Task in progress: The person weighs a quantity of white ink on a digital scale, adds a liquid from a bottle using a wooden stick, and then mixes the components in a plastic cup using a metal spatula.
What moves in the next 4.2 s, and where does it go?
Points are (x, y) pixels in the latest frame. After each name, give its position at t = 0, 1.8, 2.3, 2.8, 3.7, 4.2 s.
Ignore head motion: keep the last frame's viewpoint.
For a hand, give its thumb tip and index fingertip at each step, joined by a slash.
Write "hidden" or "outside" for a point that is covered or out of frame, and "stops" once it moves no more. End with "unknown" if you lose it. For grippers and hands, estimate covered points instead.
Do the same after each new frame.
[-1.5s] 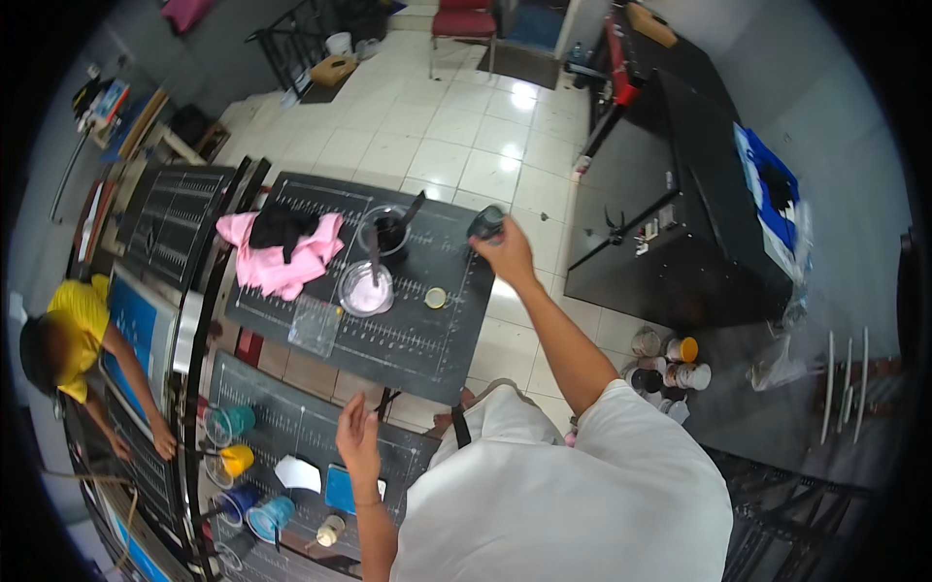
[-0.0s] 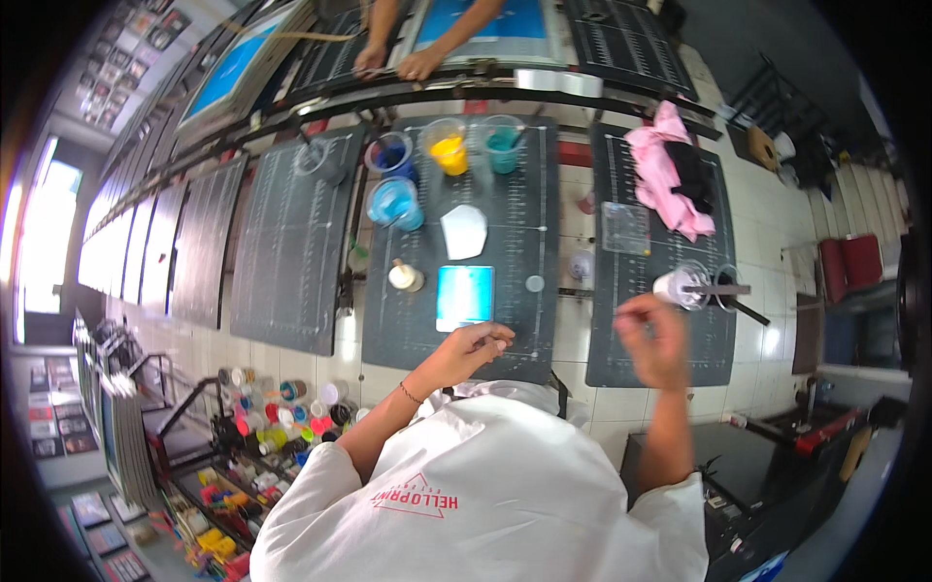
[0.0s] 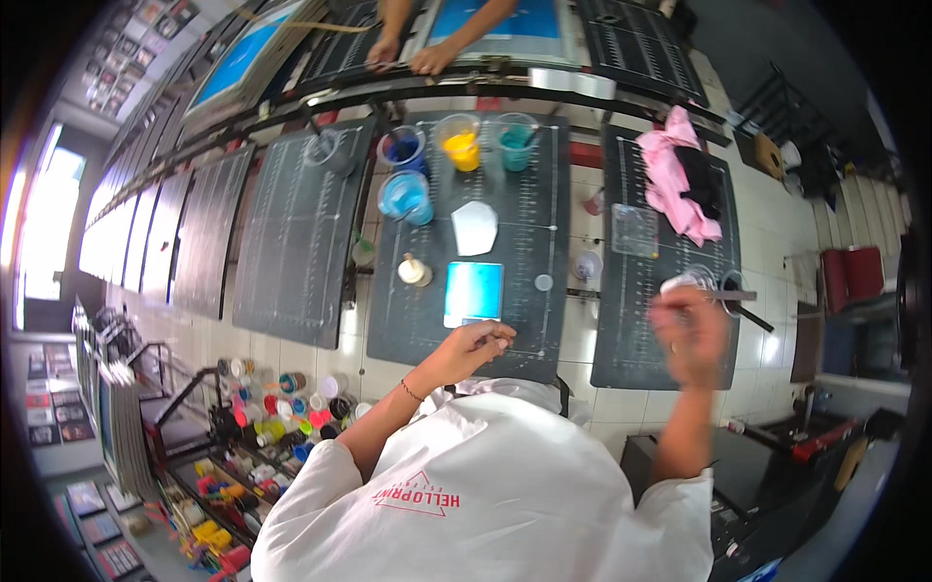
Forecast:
translucent white weighing sheet: (475, 228) (483, 287) (473, 286) (491, 283) (484, 284) (480, 285)
left hand: (505, 338)/(512, 331) (178, 301)/(183, 289) unknown
right hand: (651, 319)/(655, 305) (488, 262)/(485, 258) (485, 267)/(478, 255) (493, 261)/(491, 256) (492, 262)/(491, 257) (477, 261)/(476, 258)

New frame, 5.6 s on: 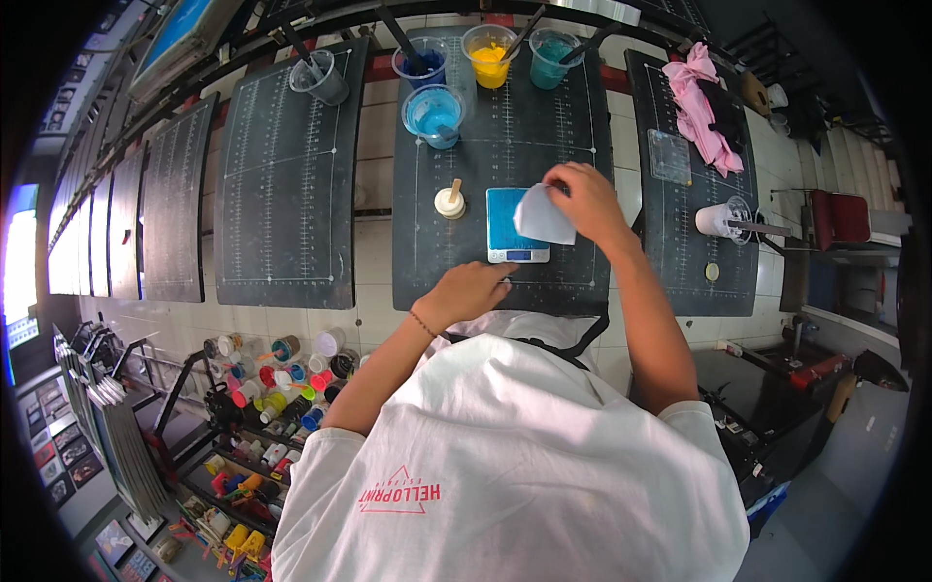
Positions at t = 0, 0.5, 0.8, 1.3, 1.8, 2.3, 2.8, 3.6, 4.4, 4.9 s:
translucent white weighing sheet: (543, 217) (519, 216) stops
small dark bottle with cream rim: (450, 204) (450, 204) (450, 204) (450, 204) (450, 204) (450, 204) (449, 203) (473, 222) (479, 220) (482, 216)
wooden stick: (456, 189) (456, 189) (456, 189) (456, 189) (456, 189) (456, 189) (456, 189) (486, 209) (499, 205) (512, 202)
left hand: (505, 286)/(514, 264) (474, 276)/(476, 265) (468, 274)/(469, 263) (464, 269)/(462, 264) (461, 268)/(460, 262) (442, 249)/(431, 241) (463, 220)/(445, 189) (483, 236)/(469, 203) stops
right hand: (551, 190)/(550, 183) (529, 185)/(523, 167) (575, 195)/(577, 184) (548, 255)/(558, 251) (546, 257)/(557, 253) (566, 250)/(566, 246) (577, 231)/(576, 233) (497, 203)/(488, 186) (517, 212)/(514, 203) (528, 188)/(518, 193)

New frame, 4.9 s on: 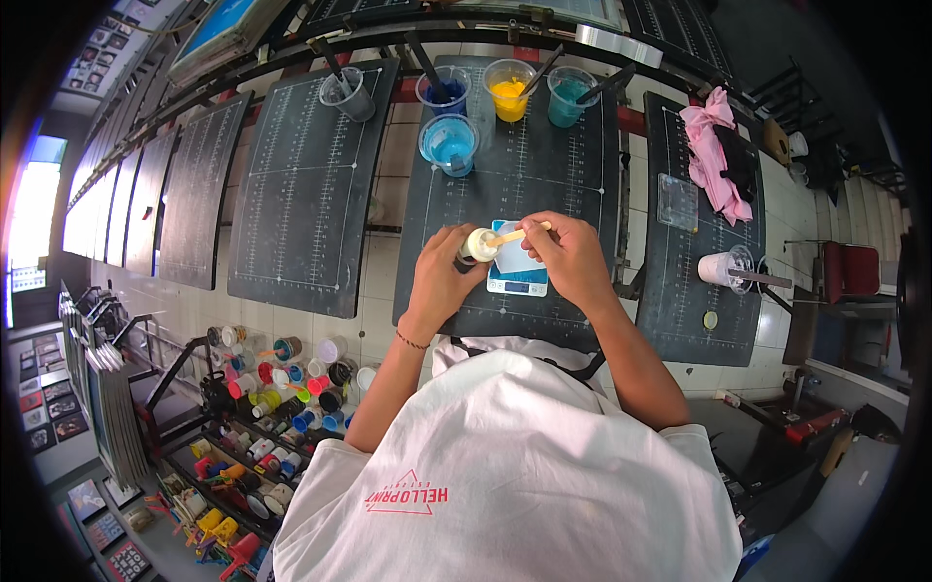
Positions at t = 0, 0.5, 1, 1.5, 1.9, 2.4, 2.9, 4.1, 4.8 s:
wooden stick: (514, 236) (520, 232) (527, 228) (548, 233) (537, 238) (551, 231) (499, 241) (532, 232) (538, 238)
right hand: (528, 223)/(519, 228) (537, 218)/(523, 226) (549, 213)/(535, 220) (570, 220)/(559, 226) (547, 239)/(547, 234) (580, 225)/(567, 228) (516, 246)/(517, 241) (554, 220)/(541, 227) (549, 246)/(551, 242)

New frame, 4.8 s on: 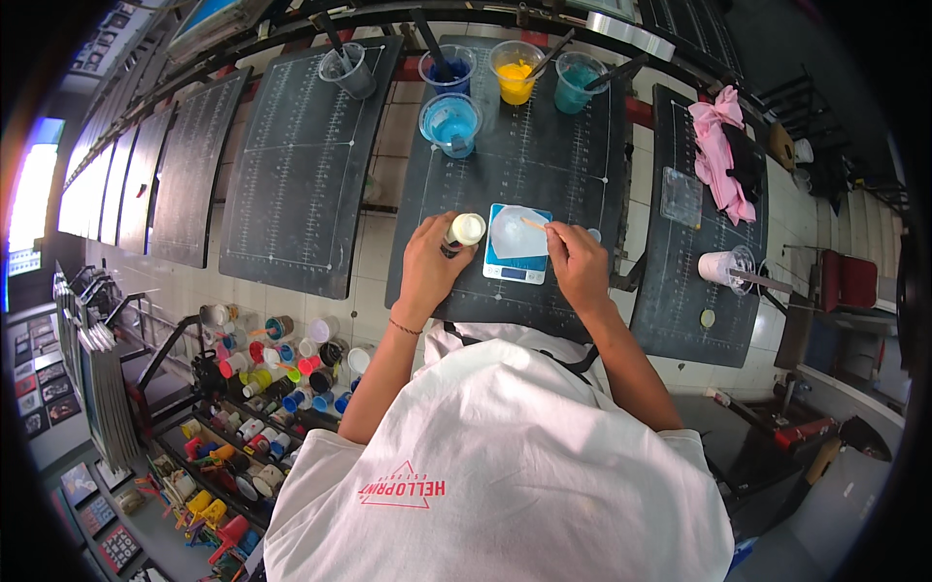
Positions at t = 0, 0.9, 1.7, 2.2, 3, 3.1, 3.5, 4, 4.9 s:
wooden stick: (537, 224) (507, 227) (523, 225) (540, 221) (547, 220) (546, 220) (509, 230) (523, 229) (537, 223)
left hand: (472, 247)/(458, 217) (481, 247)/(472, 215) (487, 248)/(478, 216) (478, 246)/(466, 214) (472, 246)/(457, 215) (472, 246)/(457, 215) (484, 248)/(474, 216) (488, 249)/(479, 218) (478, 243)/(464, 212)
right hand: (549, 233)/(551, 229) (530, 230)/(528, 220) (547, 211)/(533, 219) (568, 210)/(553, 216) (570, 219)/(562, 218) (571, 219)/(562, 218) (531, 227)/(527, 222) (544, 217)/(531, 223) (549, 234)/(551, 229)

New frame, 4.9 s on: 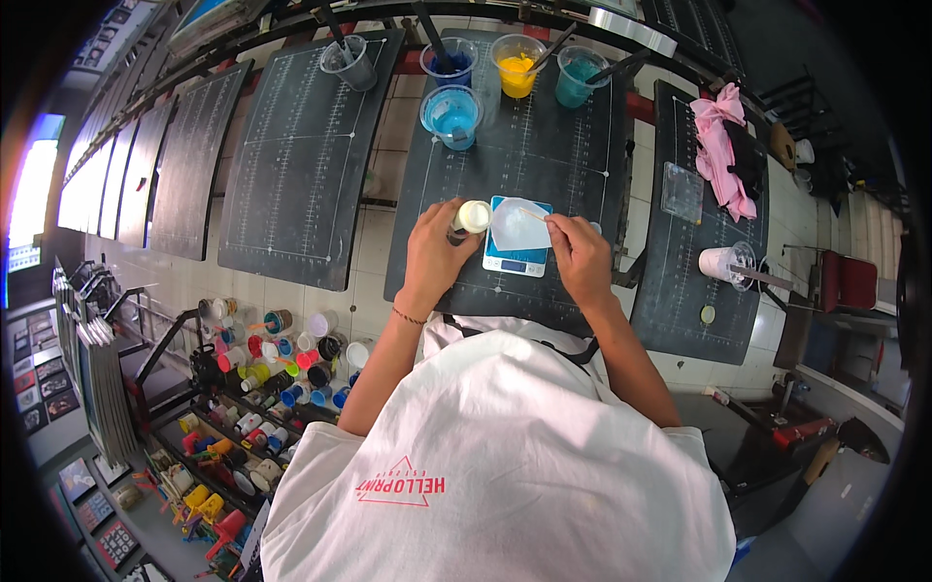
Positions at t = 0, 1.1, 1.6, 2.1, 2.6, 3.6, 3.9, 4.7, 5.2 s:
wooden stick: (537, 215) (519, 223) (520, 223) (532, 216) (534, 215) (545, 211) (545, 210) (552, 209) (486, 220)
left hand: (477, 235)/(464, 204) (485, 241)/(481, 208) (488, 241)/(484, 208) (488, 240)/(483, 208) (490, 239)/(484, 207) (475, 235)/(461, 204) (477, 234)/(463, 203) (476, 233)/(461, 202) (479, 240)/(469, 210)
right hand: (549, 227)/(551, 222) (536, 211)/(531, 215) (539, 211)/(532, 215) (554, 203)/(542, 210) (558, 203)/(546, 210) (564, 214)/(562, 210) (565, 213)/(562, 210) (578, 208)/(569, 208) (499, 211)/(503, 205)

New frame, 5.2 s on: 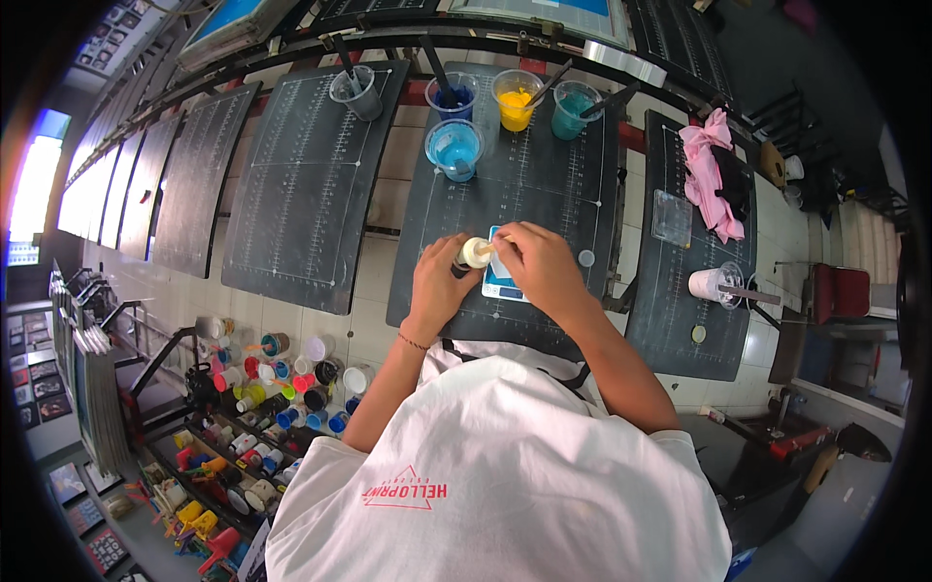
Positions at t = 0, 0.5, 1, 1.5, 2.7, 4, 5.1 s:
translucent white weighing sheet: (501, 259) (501, 259) (501, 259) (501, 259) (501, 259) (515, 255) (599, 159)
small dark bottle with cream rim: (473, 255) (442, 233) stops
wooden stick: (488, 250) (446, 214) (432, 206) stops
plastic cup of gray ink with spatula: (357, 93) (357, 93) (357, 93) (357, 93) (310, 115) (409, 290) (551, 198)
left hand: (479, 268)/(470, 239) (458, 246)/(441, 222) (442, 246)/(425, 223) (426, 180)/(421, 170) (331, 119)/(316, 112) (442, 320)/(407, 270) (562, 229)/(531, 184)
right hand: (499, 241)/(503, 235) (562, 235)/(571, 220) (549, 258)/(553, 247) (549, 240)/(551, 227) (550, 240)/(547, 228) (526, 232)/(522, 226) (632, 135)/(636, 131)

